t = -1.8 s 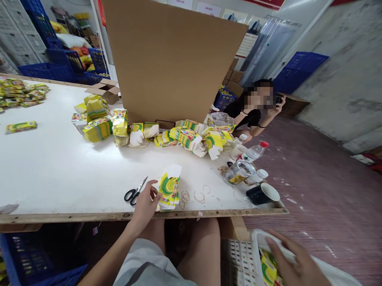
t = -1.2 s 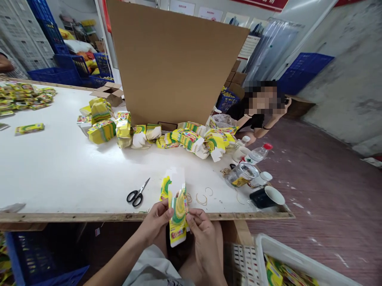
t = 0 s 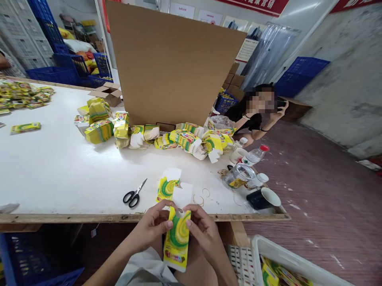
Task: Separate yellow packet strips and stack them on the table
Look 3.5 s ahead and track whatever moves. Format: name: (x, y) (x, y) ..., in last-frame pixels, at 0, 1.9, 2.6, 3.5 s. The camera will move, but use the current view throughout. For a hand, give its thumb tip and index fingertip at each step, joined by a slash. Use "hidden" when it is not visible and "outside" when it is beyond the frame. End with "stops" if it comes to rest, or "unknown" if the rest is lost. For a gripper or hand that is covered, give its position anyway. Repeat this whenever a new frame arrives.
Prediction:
yellow-green paper carton: (168, 187) (168, 187) (179, 222) (177, 217)
left hand: (175, 222)/(178, 210) (161, 195)/(154, 187) (171, 216)/(182, 206) (176, 217)/(169, 194)
right hand: (186, 219)/(185, 211) (242, 233)/(242, 228) (185, 223)/(184, 217) (183, 221)/(185, 217)

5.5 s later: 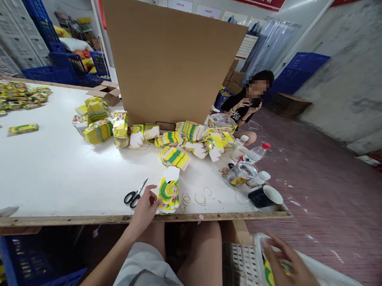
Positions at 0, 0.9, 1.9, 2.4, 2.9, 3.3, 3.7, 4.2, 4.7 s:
yellow-green paper carton: (169, 189) (178, 220) (182, 236) (178, 232) (186, 239) (286, 251) (274, 271) stops
yellow-green paper carton: hidden (168, 190) (168, 190) (168, 190) (168, 190) (168, 189) (184, 207) (178, 219) (180, 229)
left hand: (162, 197)/(158, 186) (178, 215)/(183, 208) (180, 230)/(181, 205) (179, 226)/(182, 202) (187, 232)/(190, 213) (168, 200)/(160, 185) (181, 221)/(179, 215) (177, 214)/(183, 205) (177, 222)/(176, 202)
right hand: (254, 237)/(254, 229) (184, 222)/(183, 220) (198, 212)/(196, 203) (181, 218)/(183, 204) (189, 215)/(188, 213) (261, 236)/(265, 230) (193, 215)/(196, 210) (185, 220)/(184, 218) (188, 219)/(190, 202)

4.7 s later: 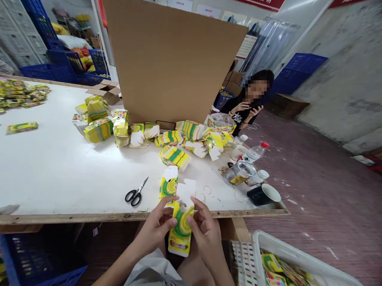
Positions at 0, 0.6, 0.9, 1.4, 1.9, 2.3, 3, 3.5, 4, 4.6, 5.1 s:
yellow-green paper carton: (181, 225) (181, 228) (180, 230) (185, 237) (268, 261) hidden hidden hidden hidden hidden hidden
yellow-green paper carton: (168, 185) (168, 185) (168, 185) (168, 185) (169, 186) (185, 209) (177, 222) (180, 219) (183, 241) (181, 231) (189, 238)
left hand: (179, 219)/(178, 200) (179, 223)/(181, 202) (179, 224)/(183, 203) (187, 225)/(192, 213) (163, 196)/(159, 186) (181, 222)/(181, 217) (178, 224)/(187, 211) (177, 215)/(172, 195) (180, 235)/(179, 204) (180, 226)/(184, 203) (188, 233)/(190, 212)
right hand: (189, 216)/(191, 199) (193, 212)/(189, 203) (185, 215)/(185, 204) (191, 216)/(189, 213) (260, 234)/(263, 233) (193, 215)/(196, 212) (185, 225)/(184, 220) (186, 221)/(190, 213) (194, 217)/(193, 216) (188, 217)/(188, 207) (194, 216)/(193, 213)

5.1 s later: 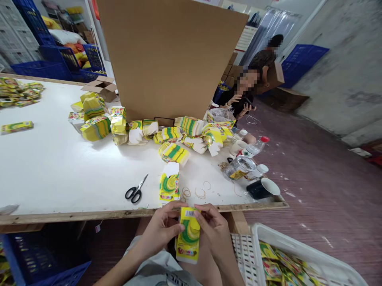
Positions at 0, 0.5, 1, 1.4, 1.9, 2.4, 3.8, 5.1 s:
yellow-green paper carton: (169, 184) (169, 184) (181, 213) (180, 211) (183, 229) (183, 231) hidden hidden
yellow-green paper carton: hidden hidden (168, 182) (168, 182) (168, 182) (168, 182) (168, 183) (179, 218)
left hand: (188, 228)/(190, 208) (163, 191)/(160, 182) (176, 210)/(184, 201) (179, 206)/(183, 200) (182, 223)/(182, 205) (181, 223)/(182, 196) (162, 191)/(160, 183) (178, 214)/(176, 195)
right hand: (194, 211)/(193, 209) (240, 224)/(242, 219) (190, 214)/(188, 211) (184, 216)/(183, 213) (192, 213)/(189, 206) (194, 209)/(192, 200) unknown

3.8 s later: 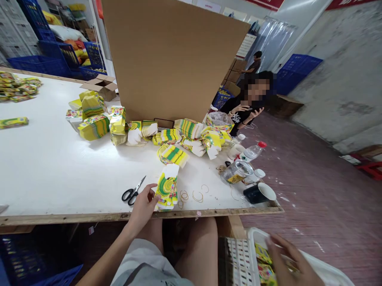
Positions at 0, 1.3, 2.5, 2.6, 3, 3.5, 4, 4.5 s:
yellow-green paper carton: (167, 186) (179, 224) (177, 230) (177, 228) (184, 234) hidden hidden hidden
yellow-green paper carton: hidden (167, 186) (167, 186) (167, 186) (167, 186) (167, 187) (172, 217) (173, 213)
left hand: (160, 194)/(159, 186) (177, 219)/(175, 199) (177, 223)/(181, 203) (177, 221)/(179, 202) (185, 225)/(187, 210) (160, 194)/(157, 184) (169, 215)/(177, 207) (174, 208)/(176, 201)

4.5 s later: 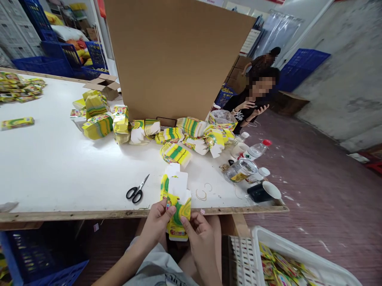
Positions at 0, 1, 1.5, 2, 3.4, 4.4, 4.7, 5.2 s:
yellow-green paper carton: (178, 211) (182, 227) (188, 233) hidden hidden hidden hidden hidden
yellow-green paper carton: (165, 184) (165, 184) (165, 184) (171, 183) (177, 217) (182, 227) (183, 228) (189, 233)
left hand: (179, 206)/(181, 199) (181, 221)/(184, 201) (189, 227)/(191, 207) (166, 195)/(162, 185) (180, 213)/(175, 190) (180, 221)/(183, 201) (181, 221)/(182, 199) (186, 226)/(186, 205)
right hand: (182, 216)/(183, 217) (186, 214)/(186, 202) (195, 211)/(191, 205) unknown

